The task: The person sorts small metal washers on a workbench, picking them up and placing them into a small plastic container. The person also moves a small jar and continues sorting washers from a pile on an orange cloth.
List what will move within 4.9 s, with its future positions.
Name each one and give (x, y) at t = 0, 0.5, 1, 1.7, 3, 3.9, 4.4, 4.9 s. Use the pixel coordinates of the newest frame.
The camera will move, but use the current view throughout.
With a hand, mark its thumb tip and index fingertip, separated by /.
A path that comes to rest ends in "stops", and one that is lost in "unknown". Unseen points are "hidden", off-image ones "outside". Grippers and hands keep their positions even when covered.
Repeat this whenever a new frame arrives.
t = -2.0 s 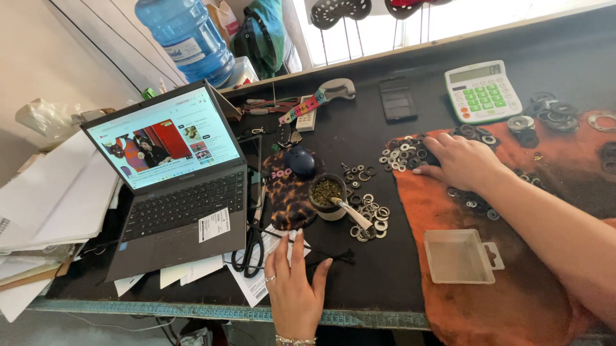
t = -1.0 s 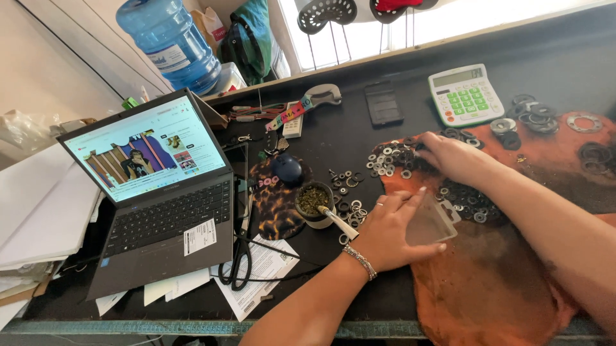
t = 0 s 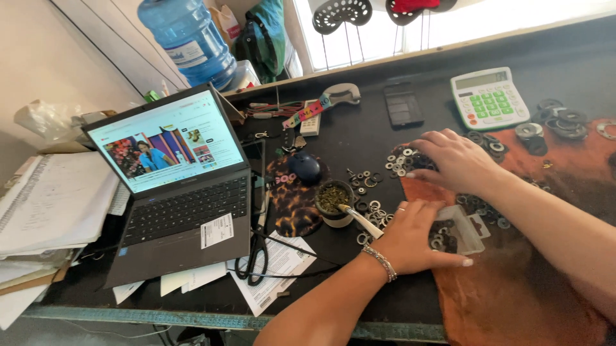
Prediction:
left hand: (468, 266)/(445, 202) (463, 264)/(442, 203) (467, 266)/(445, 202) (464, 262)/(447, 219) (455, 227)/(443, 195) (404, 174)/(404, 177) (406, 170)/(403, 171) (400, 174)/(397, 167)
right hand: (412, 178)/(415, 145) (390, 178)/(389, 156) (405, 168)/(395, 165) (459, 224)/(444, 221) (431, 170)/(430, 161) (458, 177)/(459, 163) (456, 181)/(456, 164) (456, 183)/(454, 165)

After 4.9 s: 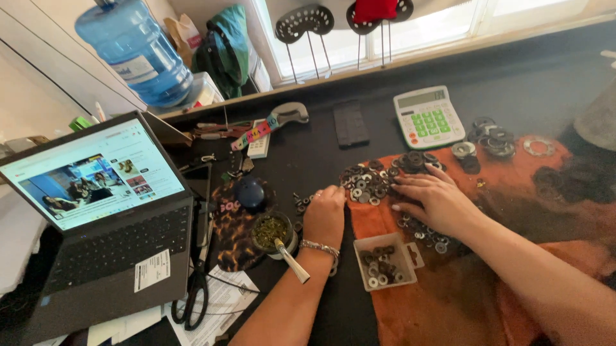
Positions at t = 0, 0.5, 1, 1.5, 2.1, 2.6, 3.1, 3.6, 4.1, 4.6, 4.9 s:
left hand: (344, 198)/(342, 191) (346, 194)/(350, 188) (346, 192)/(347, 194) (347, 190)/(348, 186) (377, 207)/(368, 190) (371, 195)/(368, 187) (368, 193)/(371, 196) (374, 196)/(375, 186) (371, 192)/(373, 183) (368, 196)/(373, 184) (396, 231)/(394, 212)
right hand: (394, 209)/(394, 190) (395, 211)/(393, 190) (396, 211)/(394, 190) (396, 212)/(395, 191) (397, 214)/(396, 192) (397, 212)/(396, 190) (383, 203)/(380, 171) (396, 196)/(393, 188) (388, 220)/(378, 209) (397, 203)/(394, 185) (395, 208)/(395, 186)

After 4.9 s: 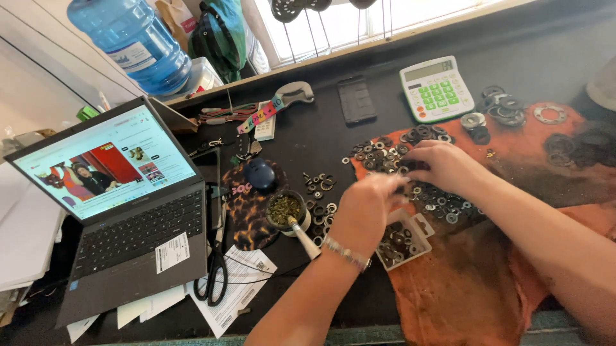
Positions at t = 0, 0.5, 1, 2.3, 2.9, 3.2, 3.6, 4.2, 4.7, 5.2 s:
left hand: (410, 201)/(407, 182) (403, 222)/(409, 215) (385, 182)/(377, 173) (387, 219)/(388, 223) (350, 169)/(343, 147) (346, 163)/(351, 145) (399, 197)/(404, 187) (367, 180)/(368, 158) (378, 166)/(378, 150) (368, 169)/(376, 165)
right hand: (406, 181)/(405, 160) (405, 181)/(403, 158) (407, 177)/(404, 167) (412, 167)/(409, 150) (409, 162)/(402, 149) (408, 163)/(405, 150) (408, 166)/(410, 147) (400, 203)/(389, 191) (392, 177)/(391, 149) (398, 171)/(396, 161)

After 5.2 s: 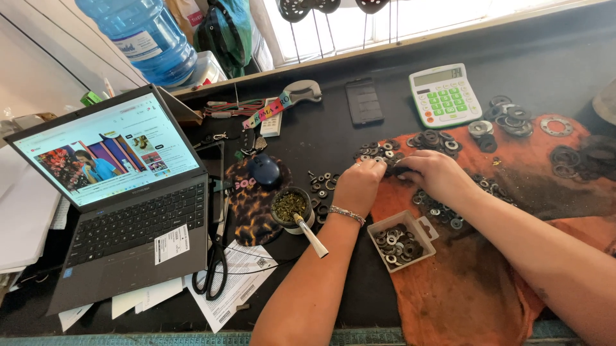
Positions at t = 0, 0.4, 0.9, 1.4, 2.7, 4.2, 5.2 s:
left hand: (373, 173)/(381, 170) (371, 171)/(380, 165) (370, 176)/(380, 167) (405, 246)/(414, 234) (375, 172)/(379, 169) (383, 172)/(380, 158) (375, 174)/(377, 168)
right hand: (403, 177)/(401, 167) (408, 172)/(403, 164) (410, 240)/(397, 226) (407, 182)/(409, 165) (406, 218)/(401, 203) (409, 168)/(407, 159) (404, 214)/(394, 212)

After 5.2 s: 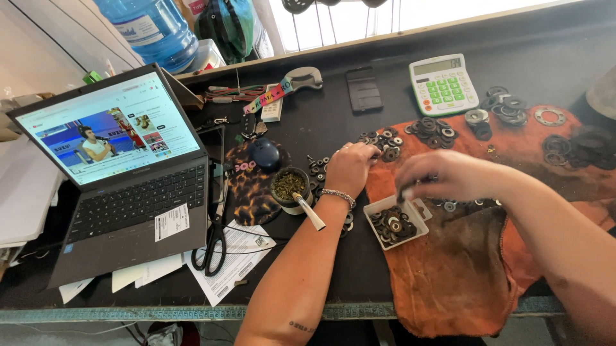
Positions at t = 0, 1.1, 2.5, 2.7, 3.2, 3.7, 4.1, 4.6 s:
left hand: (375, 160)/(377, 155) (374, 148)/(364, 126) (352, 150)/(364, 146) (360, 148)/(368, 140) (395, 219)/(410, 214) (379, 151)/(376, 136) (371, 149)/(372, 146) (366, 148)/(365, 152)
right hand: (403, 195)/(393, 194) (396, 163)/(401, 134) (410, 205)/(397, 199) (405, 228)/(390, 215) (409, 152)/(406, 139) (387, 158)/(385, 140) (392, 155)/(388, 138) (396, 149)/(394, 136)

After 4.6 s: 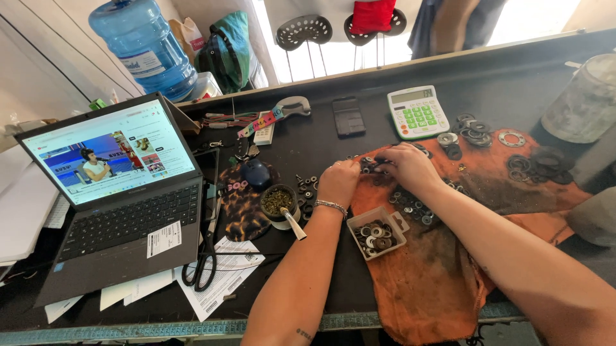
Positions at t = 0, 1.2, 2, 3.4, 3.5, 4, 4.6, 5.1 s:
left hand: (353, 169)/(353, 173) (382, 203)/(388, 202) (368, 174)/(365, 169) (371, 168)/(372, 161) (373, 162)/(377, 157) (389, 231)/(385, 227) (369, 178)/(360, 170) (371, 188)/(364, 183)
right hand: (381, 169)/(378, 158) (387, 182)/(386, 162) (382, 205)/(374, 196) (385, 213)/(378, 195) (388, 184)/(385, 170) (384, 192)/(382, 181) (382, 177)/(380, 168) (373, 171)/(375, 161)

